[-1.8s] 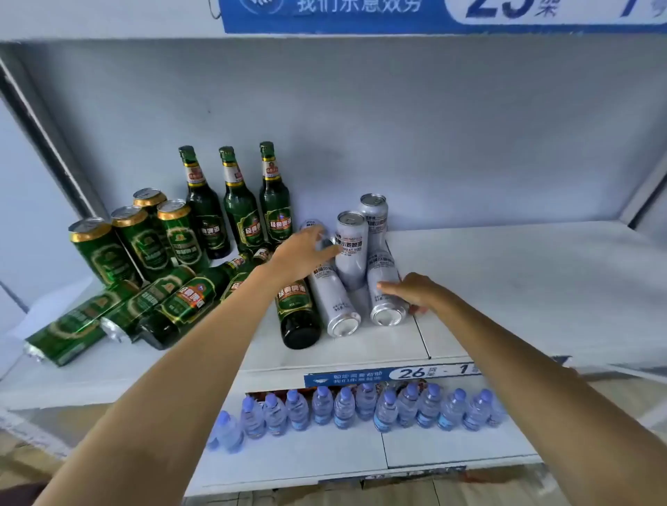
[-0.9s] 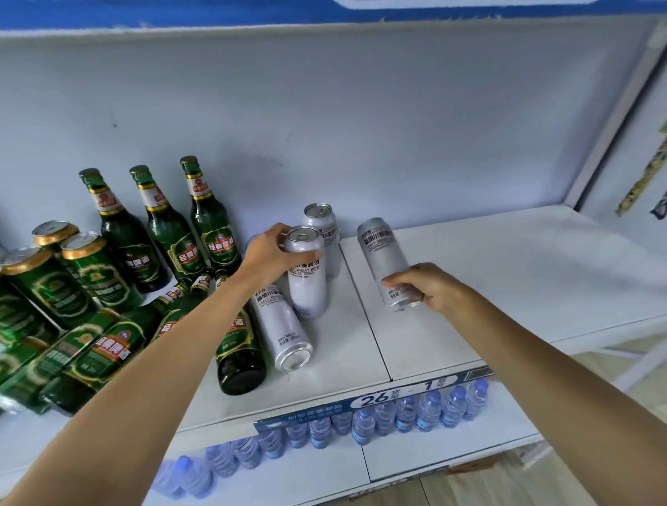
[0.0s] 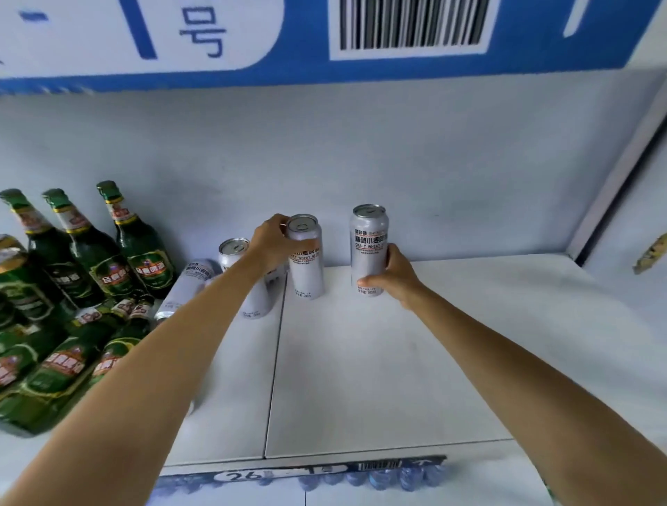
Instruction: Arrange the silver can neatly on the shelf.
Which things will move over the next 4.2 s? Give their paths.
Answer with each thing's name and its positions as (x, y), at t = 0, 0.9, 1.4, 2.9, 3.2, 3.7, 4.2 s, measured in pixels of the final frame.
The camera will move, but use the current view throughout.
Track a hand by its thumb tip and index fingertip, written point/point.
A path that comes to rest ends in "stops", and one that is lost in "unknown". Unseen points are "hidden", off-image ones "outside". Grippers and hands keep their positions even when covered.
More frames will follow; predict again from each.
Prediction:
silver can: (369, 250) (357, 253) (353, 248) stops
silver can: (244, 276) (244, 276) (244, 276) (247, 277) (249, 278) (264, 273) (360, 278)
silver can: (185, 290) (185, 290) (185, 290) (185, 289) (182, 287) (158, 238) (265, 261)
left hand: (318, 241)/(297, 224) (326, 245)/(307, 230) (329, 244)/(302, 225) (192, 272)/(194, 280) (201, 264)/(186, 269) (182, 223)/(155, 212) (284, 241)/(252, 232)
right hand: (357, 284)/(371, 256) (349, 286)/(363, 259) (359, 271)/(386, 229) (232, 311)/(256, 281) (239, 312)/(256, 284) (251, 310)/(268, 283) (345, 313)/(361, 288)

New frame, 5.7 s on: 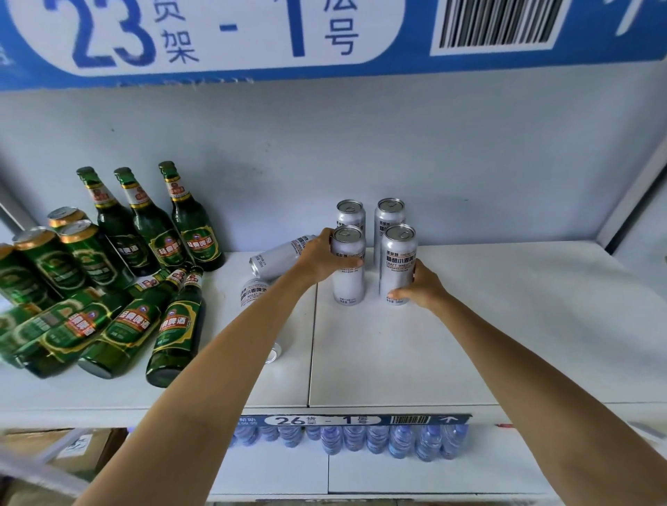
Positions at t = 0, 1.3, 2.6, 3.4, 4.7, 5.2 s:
silver can: (258, 313) (258, 313) (289, 278) (322, 291) (407, 309) (407, 305)
silver can: (283, 258) (283, 258) (281, 267) (260, 242) (356, 305) (356, 306)
left hand: (361, 264)/(343, 240) (199, 259)/(201, 253) (290, 253)/(291, 249) (266, 235)/(254, 227) (381, 306)/(339, 293) (335, 282)/(308, 265)
right hand: (389, 298)/(401, 272) (219, 313)/(255, 309) (263, 295)/(285, 281) (295, 319)/(319, 295) (394, 345)/(413, 309) (405, 288)/(426, 253)

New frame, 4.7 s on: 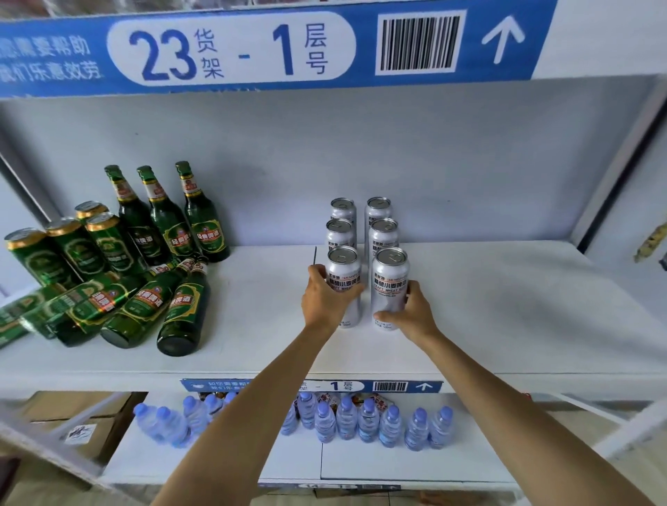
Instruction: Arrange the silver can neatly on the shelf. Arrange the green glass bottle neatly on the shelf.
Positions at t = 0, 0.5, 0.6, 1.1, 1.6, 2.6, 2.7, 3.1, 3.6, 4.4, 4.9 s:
green glass bottle: (184, 311) (184, 311) (184, 311) (184, 311) (184, 311) (187, 312) (192, 312) (204, 311) (206, 309) (302, 309) (510, 317)
green glass bottle: (144, 306) (144, 306) (144, 306) (144, 306) (144, 306) (154, 306) (160, 307) (169, 310) (130, 283) (181, 302) (383, 313)
left hand: (365, 285)/(329, 274) (324, 260)/(302, 248) (294, 245)/(282, 239) (146, 252)/(145, 253) (81, 260)/(91, 261) (176, 261)/(162, 276) (181, 263)/(171, 271) (190, 269)/(184, 273) (145, 242)/(145, 247) (191, 262)/(201, 252) (393, 259)/(391, 250)
right hand: (374, 316)/(394, 290) (384, 266)/(404, 239) (378, 239)/(389, 219) (213, 270)/(236, 255) (159, 302)/(196, 307) (161, 318)/(200, 308) (167, 318)/(204, 310) (180, 317)/(214, 310) (185, 317)/(216, 314) (275, 358)/(312, 322) (480, 372)/(509, 329)

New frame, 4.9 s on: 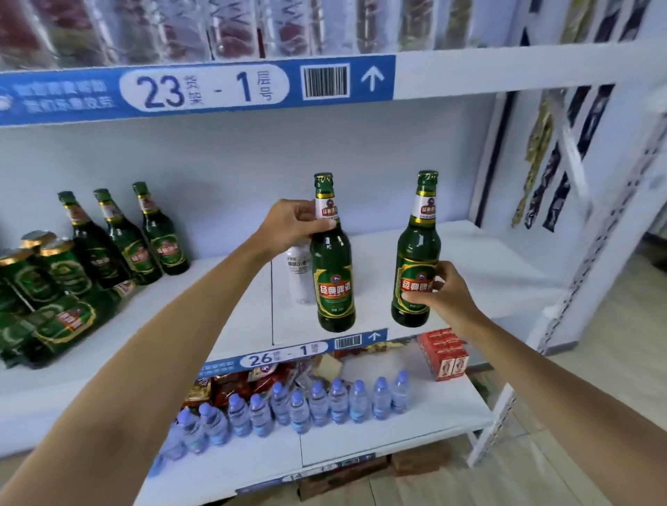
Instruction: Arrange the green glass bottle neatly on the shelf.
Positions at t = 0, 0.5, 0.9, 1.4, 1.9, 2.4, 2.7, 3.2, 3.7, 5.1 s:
green glass bottle: (417, 256) (436, 223) (400, 205) (383, 207) stops
green glass bottle: (331, 261) (376, 212) (360, 206) (351, 205) (354, 206) (352, 200) stops
left hand: (333, 223)/(331, 219) (379, 187)/(376, 184) (363, 188)/(357, 183) (353, 188)/(348, 184) (355, 191)/(351, 186) (345, 177)/(334, 168) (332, 182)/(321, 174) (250, 214)/(247, 208) (135, 251)/(132, 253) (121, 204)/(117, 208)
right hand: (404, 296)/(420, 267) (425, 254)/(435, 232) (395, 231)/(402, 212) (378, 230)/(387, 212) (378, 230)/(385, 210) (387, 194)/(401, 172) (382, 181)/(394, 182) (293, 205)/(308, 206) (206, 245)/(223, 238) (154, 263)/(171, 243)

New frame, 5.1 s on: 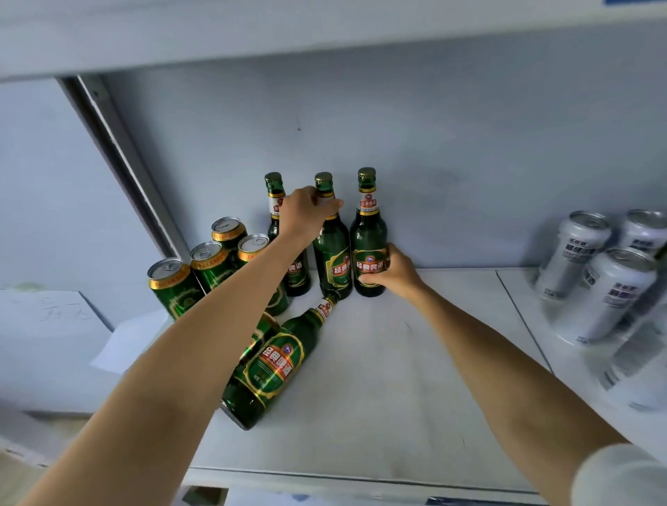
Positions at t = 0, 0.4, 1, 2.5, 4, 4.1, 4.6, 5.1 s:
green glass bottle: (368, 239) (418, 259) (536, 305) outside outside stops
green glass bottle: (331, 243) (348, 250) (450, 286) outside outside stops
left hand: (341, 199)/(328, 202) (355, 206)/(345, 207) (467, 218)/(445, 214) outside outside outside outside (404, 387)/(382, 372)
right hand: (359, 282)/(374, 252) (401, 305)/(418, 273) (530, 381)/(525, 329) outside outside outside outside (499, 373)/(484, 327)

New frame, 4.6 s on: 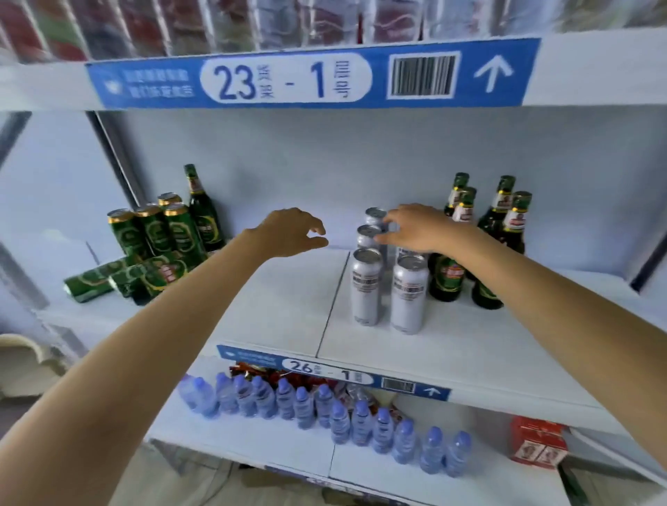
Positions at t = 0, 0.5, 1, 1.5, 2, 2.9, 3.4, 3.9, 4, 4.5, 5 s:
green glass bottle: (204, 214) (204, 214) (204, 214) (204, 214) (206, 211) (242, 190) (266, 228) (259, 237) (253, 240) (266, 296) (479, 369)
green glass bottle: (165, 274) (165, 274) (165, 274) (165, 274) (165, 274) (165, 274) (186, 280) (157, 254) (153, 251) (136, 268) (320, 329)
left hand: (328, 239)/(324, 233) (180, 255)/(183, 256) (126, 232)/(131, 235) (130, 204)/(136, 206) (133, 196)/(140, 199) (190, 233)/(194, 235) (218, 254)/(211, 260) (186, 211)/(187, 223) (173, 207)/(180, 214) (168, 216)/(181, 220) (349, 249)/(354, 248)
right hand: (373, 239)/(388, 237) (231, 259)/(250, 247) (188, 238)/(207, 233) (195, 220)/(222, 213) (189, 227)/(206, 212) (223, 215)/(239, 201) (244, 253)/(261, 238) (237, 266)/(253, 249) (230, 270)/(244, 252) (228, 338)/(254, 312) (438, 430)/(457, 386)

